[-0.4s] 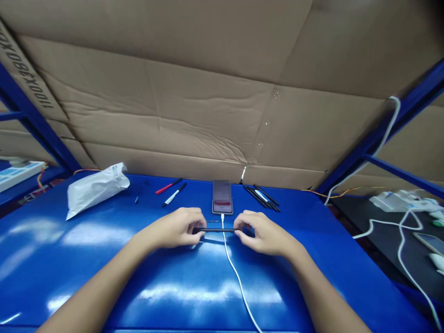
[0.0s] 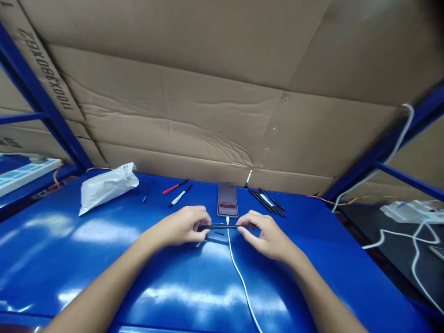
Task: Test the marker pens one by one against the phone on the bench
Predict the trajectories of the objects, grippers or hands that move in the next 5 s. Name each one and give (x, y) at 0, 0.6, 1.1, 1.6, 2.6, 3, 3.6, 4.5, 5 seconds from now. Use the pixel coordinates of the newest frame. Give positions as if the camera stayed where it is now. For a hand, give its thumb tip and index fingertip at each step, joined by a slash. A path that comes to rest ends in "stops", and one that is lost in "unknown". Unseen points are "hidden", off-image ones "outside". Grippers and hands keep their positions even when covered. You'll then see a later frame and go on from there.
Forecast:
black pen: (219, 227) (211, 215) (213, 217) (215, 220) (216, 221) (217, 217) (210, 214) (220, 230) (219, 213)
thin pen refill: (221, 224) (221, 224) (214, 226) (227, 218) (231, 217) hidden hidden hidden hidden
left hand: (206, 232)/(207, 231) (201, 219)/(202, 218) (203, 221)/(204, 221) (206, 223)/(208, 223) (208, 225)/(208, 224) (209, 222)/(209, 220) (208, 220)/(207, 215) (218, 228)/(216, 231) (215, 215)/(209, 216)
right hand: (241, 229)/(237, 229) (227, 227)/(223, 229) (223, 237)/(212, 238) (235, 214)/(239, 213) (241, 213)/(244, 212) (237, 215)/(239, 216) (240, 213)/(235, 209) (228, 234)/(222, 236) (241, 216)/(237, 221)

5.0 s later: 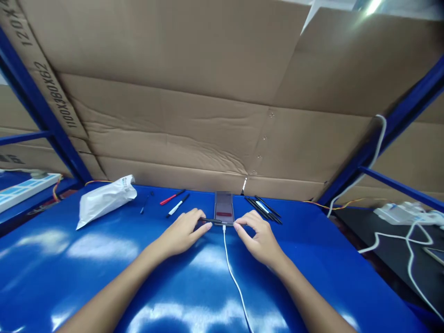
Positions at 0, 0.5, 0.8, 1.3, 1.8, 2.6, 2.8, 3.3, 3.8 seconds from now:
left hand: (211, 224)/(207, 225) (211, 223)/(207, 228) (211, 227)/(214, 233) (210, 227)/(213, 230) (208, 224)/(214, 225) (210, 230)/(216, 228) (209, 229)/(216, 228) (208, 227)/(214, 226) (209, 225)/(214, 225)
right hand: (237, 224)/(234, 229) (234, 228)/(231, 232) (228, 235)/(226, 236) (232, 231)/(230, 234) (234, 228)/(233, 232) (233, 231)/(232, 236) (232, 233)/(231, 235) (241, 227)/(237, 227) (234, 226)/(233, 224)

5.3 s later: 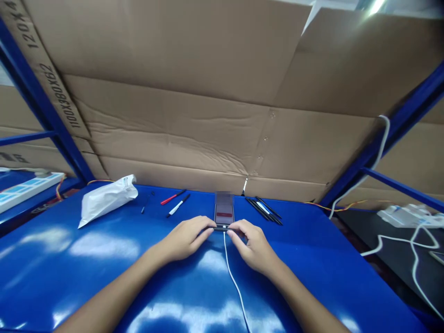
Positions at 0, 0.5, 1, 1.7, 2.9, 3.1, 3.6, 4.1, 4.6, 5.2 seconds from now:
black pen: (219, 228) (221, 232) (222, 231) (217, 225) (193, 201) (195, 206) (188, 204) stops
black pen: hidden hidden hidden hidden hidden hidden (255, 204) (232, 229) (226, 227) (222, 224)
left hand: (212, 230)/(217, 231) (213, 233)/(219, 232) (213, 232)/(224, 230) (213, 217)/(212, 201) (190, 197)/(188, 192) (192, 208)/(195, 198) (189, 207)/(190, 199) (216, 233)/(225, 229) (213, 223)/(216, 231) (214, 220)/(215, 227)
right hand: (229, 231)/(227, 236) (231, 225)/(235, 247) (230, 221)/(240, 245) (228, 224)/(232, 252) (244, 209)/(237, 227) (258, 212)/(257, 213) (264, 204)/(263, 210) (236, 218)/(244, 236) (234, 222)/(237, 235) (234, 223)/(236, 228)

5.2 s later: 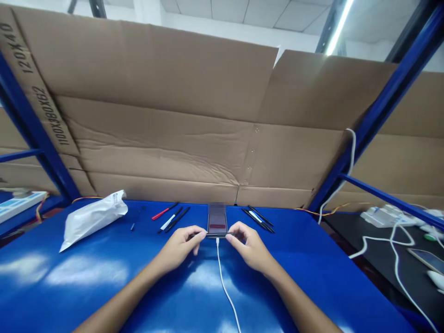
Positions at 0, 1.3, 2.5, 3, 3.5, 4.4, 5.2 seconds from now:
black pen: (216, 236) (193, 236) (195, 246) (197, 238) (205, 243) (213, 239) (232, 244)
left hand: (207, 232)/(209, 240) (196, 225)/(183, 242) (201, 235)/(201, 232) (202, 232)/(203, 228) (209, 243)/(206, 242) (206, 241)/(208, 238) (198, 228)/(183, 244)
right hand: (227, 234)/(230, 240) (231, 230)/(231, 235) (230, 238)/(227, 239) (232, 240)/(225, 243) (217, 254)/(212, 249) (225, 245)/(218, 245) (223, 245)/(224, 248)

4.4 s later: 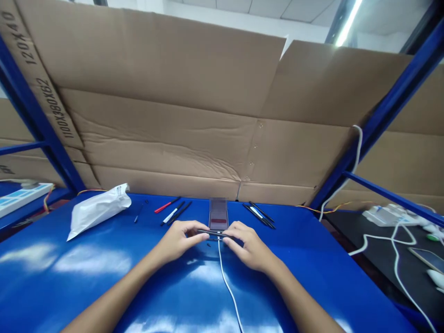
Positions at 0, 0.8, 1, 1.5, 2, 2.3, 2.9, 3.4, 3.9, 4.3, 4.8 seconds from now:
black pen: (214, 233) (233, 239) (237, 229) (229, 228) (225, 239) (225, 237) (225, 239) (225, 238) (225, 234) stops
left hand: (208, 235)/(210, 232) (200, 222)/(185, 237) (197, 219)/(187, 233) (205, 227)/(205, 230) (207, 234)/(209, 235) (205, 231)/(209, 229) (205, 231)/(210, 228) (206, 231)/(209, 229) (207, 229)/(208, 226) stops
right hand: (226, 239)/(219, 239) (224, 239)/(225, 242) (226, 231)/(225, 237) (226, 237)/(238, 248) (224, 245)/(231, 253) (225, 244)/(230, 251) (225, 245)/(230, 250) (224, 243)/(227, 248) (225, 236)/(228, 245) stops

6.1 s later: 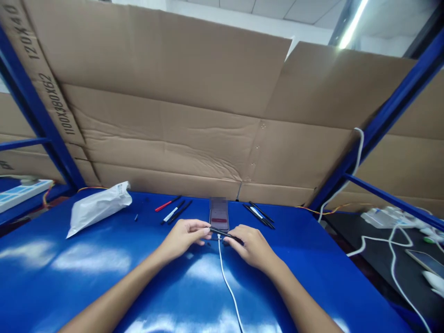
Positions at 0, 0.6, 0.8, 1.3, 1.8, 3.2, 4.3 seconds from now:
black pen: (227, 235) (218, 258) stops
left hand: (211, 231)/(212, 228) (209, 255)/(211, 252) (207, 244)/(211, 246) (208, 247)/(210, 247) (208, 243)/(209, 246) (214, 242)/(217, 242) (203, 234)/(207, 234)
right hand: (226, 238)/(224, 240) (219, 253)/(224, 253) (229, 235)/(228, 237) (223, 244)/(225, 240) (224, 240)/(222, 241) (221, 242)/(218, 248) (228, 236)/(224, 240)

